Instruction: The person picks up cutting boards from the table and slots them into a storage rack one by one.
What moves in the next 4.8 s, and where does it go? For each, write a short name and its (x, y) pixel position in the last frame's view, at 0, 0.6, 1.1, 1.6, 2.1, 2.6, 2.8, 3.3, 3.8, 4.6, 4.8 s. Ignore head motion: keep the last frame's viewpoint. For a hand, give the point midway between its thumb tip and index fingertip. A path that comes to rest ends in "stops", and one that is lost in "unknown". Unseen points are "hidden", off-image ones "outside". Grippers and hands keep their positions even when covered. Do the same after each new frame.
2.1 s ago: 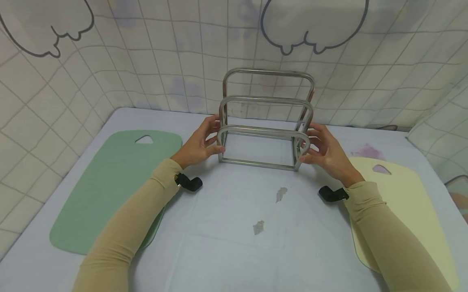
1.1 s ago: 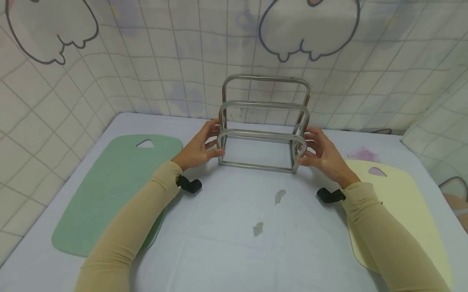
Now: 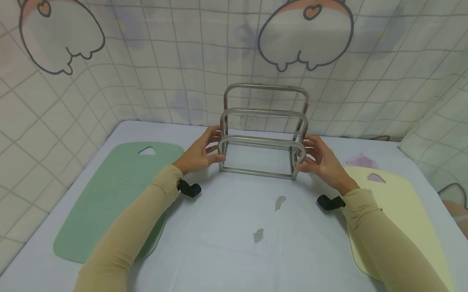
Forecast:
left hand: (225, 144) (225, 144) (224, 144) (209, 141) (183, 139) (165, 140) (160, 141) (148, 143) (139, 146) (129, 153) (127, 154)
right hand: (294, 152) (294, 152) (294, 151) (303, 145) (320, 129) (306, 119) (296, 118) (271, 122) (241, 132) (207, 151) (199, 157)

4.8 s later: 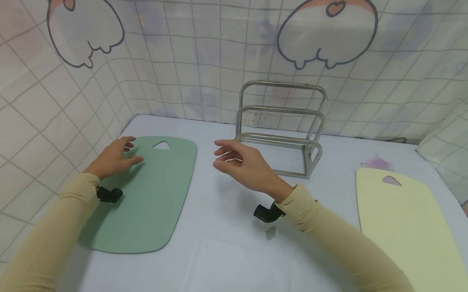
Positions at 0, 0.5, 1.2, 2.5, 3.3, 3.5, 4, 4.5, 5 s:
left hand: (142, 148) (139, 151) (133, 153) (125, 155) stops
right hand: (215, 153) (202, 163) (199, 162) (196, 163) (195, 167) stops

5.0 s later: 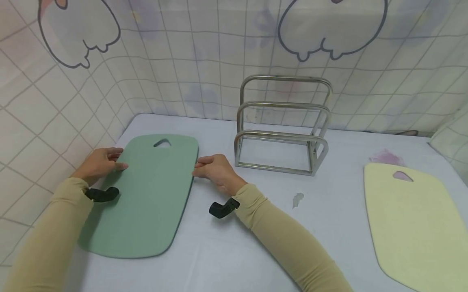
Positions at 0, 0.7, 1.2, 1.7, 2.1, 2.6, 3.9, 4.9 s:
left hand: (128, 158) (126, 157) (125, 157) (127, 158) (128, 158) (127, 157) (122, 158) (115, 158)

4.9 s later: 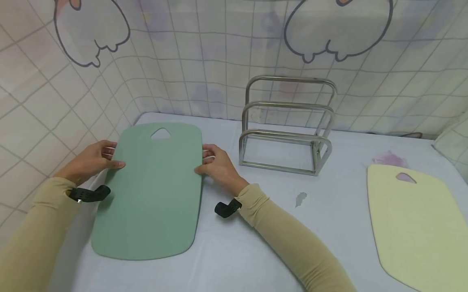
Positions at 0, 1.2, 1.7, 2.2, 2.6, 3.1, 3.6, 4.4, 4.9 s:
right hand: (198, 158) (196, 156) (195, 154) (196, 152) (198, 150) (197, 148) (198, 147) (197, 144) (197, 141)

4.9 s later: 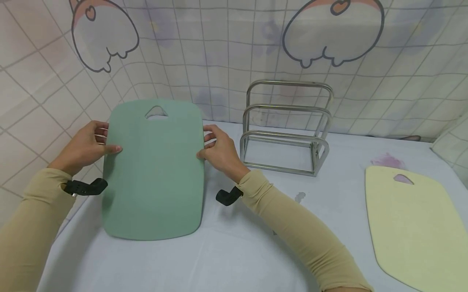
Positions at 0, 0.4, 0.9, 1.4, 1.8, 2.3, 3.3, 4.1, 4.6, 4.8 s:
left hand: (118, 137) (117, 134) (117, 131) (117, 129) (116, 127) (115, 125) (112, 119) (111, 117) stops
right hand: (200, 142) (201, 140) (202, 137) (203, 136) (203, 133) (204, 131) (205, 126) (205, 123) stops

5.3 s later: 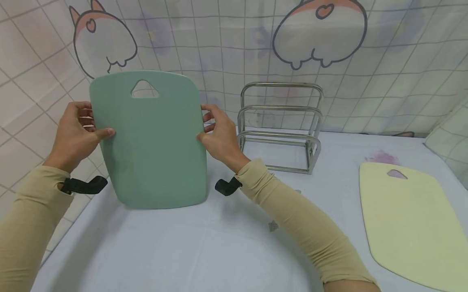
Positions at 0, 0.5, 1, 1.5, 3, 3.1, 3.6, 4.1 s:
right hand: (201, 122) (201, 121) (201, 119) (201, 118) (203, 115) stops

